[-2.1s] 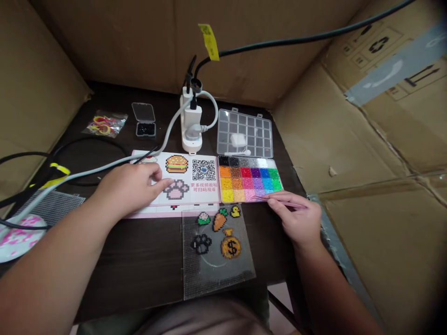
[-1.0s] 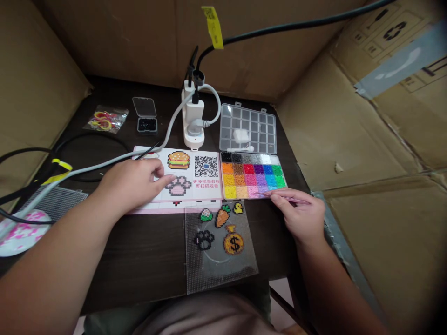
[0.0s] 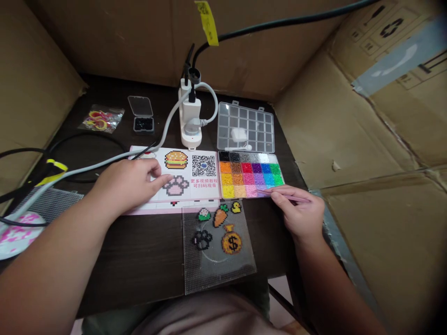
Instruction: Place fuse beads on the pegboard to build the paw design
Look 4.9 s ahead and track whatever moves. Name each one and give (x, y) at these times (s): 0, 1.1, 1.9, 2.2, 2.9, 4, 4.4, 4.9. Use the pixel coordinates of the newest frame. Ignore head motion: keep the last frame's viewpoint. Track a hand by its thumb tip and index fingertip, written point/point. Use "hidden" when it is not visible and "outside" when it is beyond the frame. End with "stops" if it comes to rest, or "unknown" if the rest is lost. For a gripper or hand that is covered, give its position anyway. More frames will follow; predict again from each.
pink tweezers: (282, 195) (283, 195) (266, 220) (216, 241) stops
right hand: (270, 190)/(270, 192) (271, 192)/(271, 193) (247, 214)/(248, 220) (208, 238)/(205, 247) (207, 243)/(205, 250) stops

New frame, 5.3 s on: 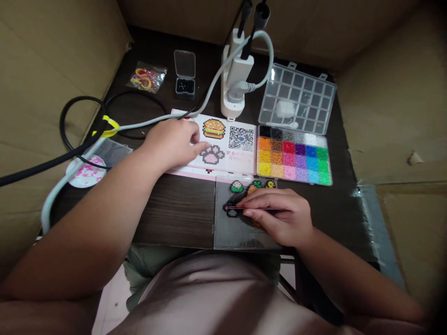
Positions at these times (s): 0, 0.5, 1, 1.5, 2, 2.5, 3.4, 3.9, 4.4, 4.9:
left hand: (208, 146)/(196, 145) (208, 146)/(196, 145) (207, 146)/(194, 145) (208, 147)/(196, 145) (207, 143)/(197, 144) (204, 209)/(224, 219) (200, 202)/(226, 214) (200, 203)/(225, 216) stops

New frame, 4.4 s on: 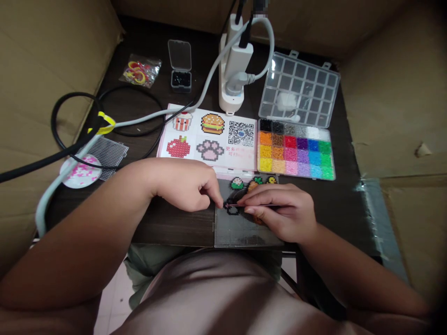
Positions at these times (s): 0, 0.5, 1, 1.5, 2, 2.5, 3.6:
pink tweezers: (257, 206) (257, 206) (256, 206) (257, 206) (258, 205) (256, 207) (346, 166)
left hand: (200, 201)/(223, 214) (198, 200)/(223, 213) (199, 200)/(223, 213) (200, 202)/(228, 213) (199, 202)/(227, 212) (198, 203)/(222, 218) (218, 148)/(204, 161)
right hand: (244, 207)/(241, 213) (243, 207)/(241, 213) (242, 207)/(241, 212) (242, 207)/(240, 212) (243, 205)/(242, 210) (243, 206)/(239, 212) (333, 157)/(330, 159)

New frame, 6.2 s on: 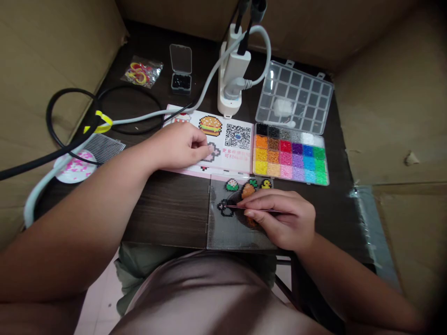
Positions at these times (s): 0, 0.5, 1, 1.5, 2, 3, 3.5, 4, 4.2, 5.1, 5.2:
pink tweezers: (258, 209) (255, 210) (254, 209) (255, 208) (354, 175) (346, 170) (331, 173) (327, 171) stops
left hand: (211, 152)/(196, 158) (212, 153)/(196, 159) (211, 154)/(197, 160) (211, 154)/(197, 160) (213, 149)/(199, 157) (200, 134)/(187, 142) (198, 139)/(185, 145) stops
right hand: (243, 209)/(240, 214) (240, 210)/(237, 215) (240, 210)/(238, 215) (241, 208)/(238, 213) (328, 165)/(331, 166) (330, 159)/(333, 159) (317, 164)/(318, 165) (309, 165)/(311, 165) stops

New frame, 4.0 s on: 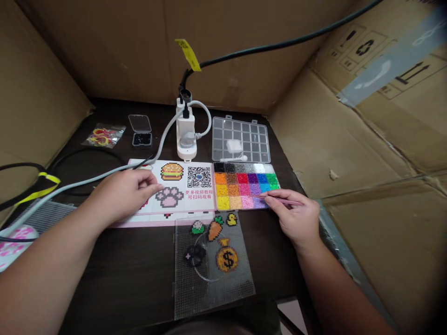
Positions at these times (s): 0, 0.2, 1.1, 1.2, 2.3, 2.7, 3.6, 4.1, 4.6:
pink tweezers: (277, 198) (276, 198) (275, 199) (275, 199) (216, 251) (215, 255) (215, 254) (214, 254) (282, 200)
right hand: (262, 195)/(264, 194) (261, 194)/(265, 194) (260, 194)/(263, 195) (260, 194)/(263, 195) (208, 250)/(205, 261) (207, 255)/(203, 264) (207, 255)/(205, 264) (206, 255)/(203, 264) (267, 191)/(270, 193)

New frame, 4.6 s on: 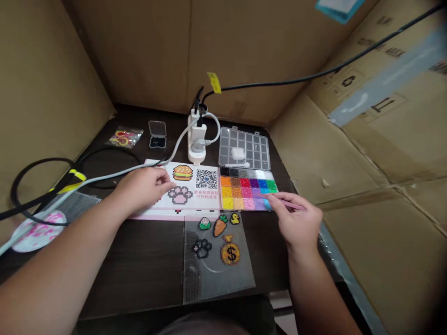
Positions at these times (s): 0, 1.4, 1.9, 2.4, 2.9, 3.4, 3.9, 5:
pink tweezers: (281, 202) (278, 205) (275, 205) (281, 204) (246, 232) (225, 244) (223, 244) (278, 210)
right hand: (268, 194)/(271, 196) (264, 198)/(266, 202) (263, 200)/(264, 203) (266, 198)/(267, 201) (231, 229)/(236, 230) (213, 244)/(215, 246) (211, 245)/(212, 246) (263, 203)/(266, 205)

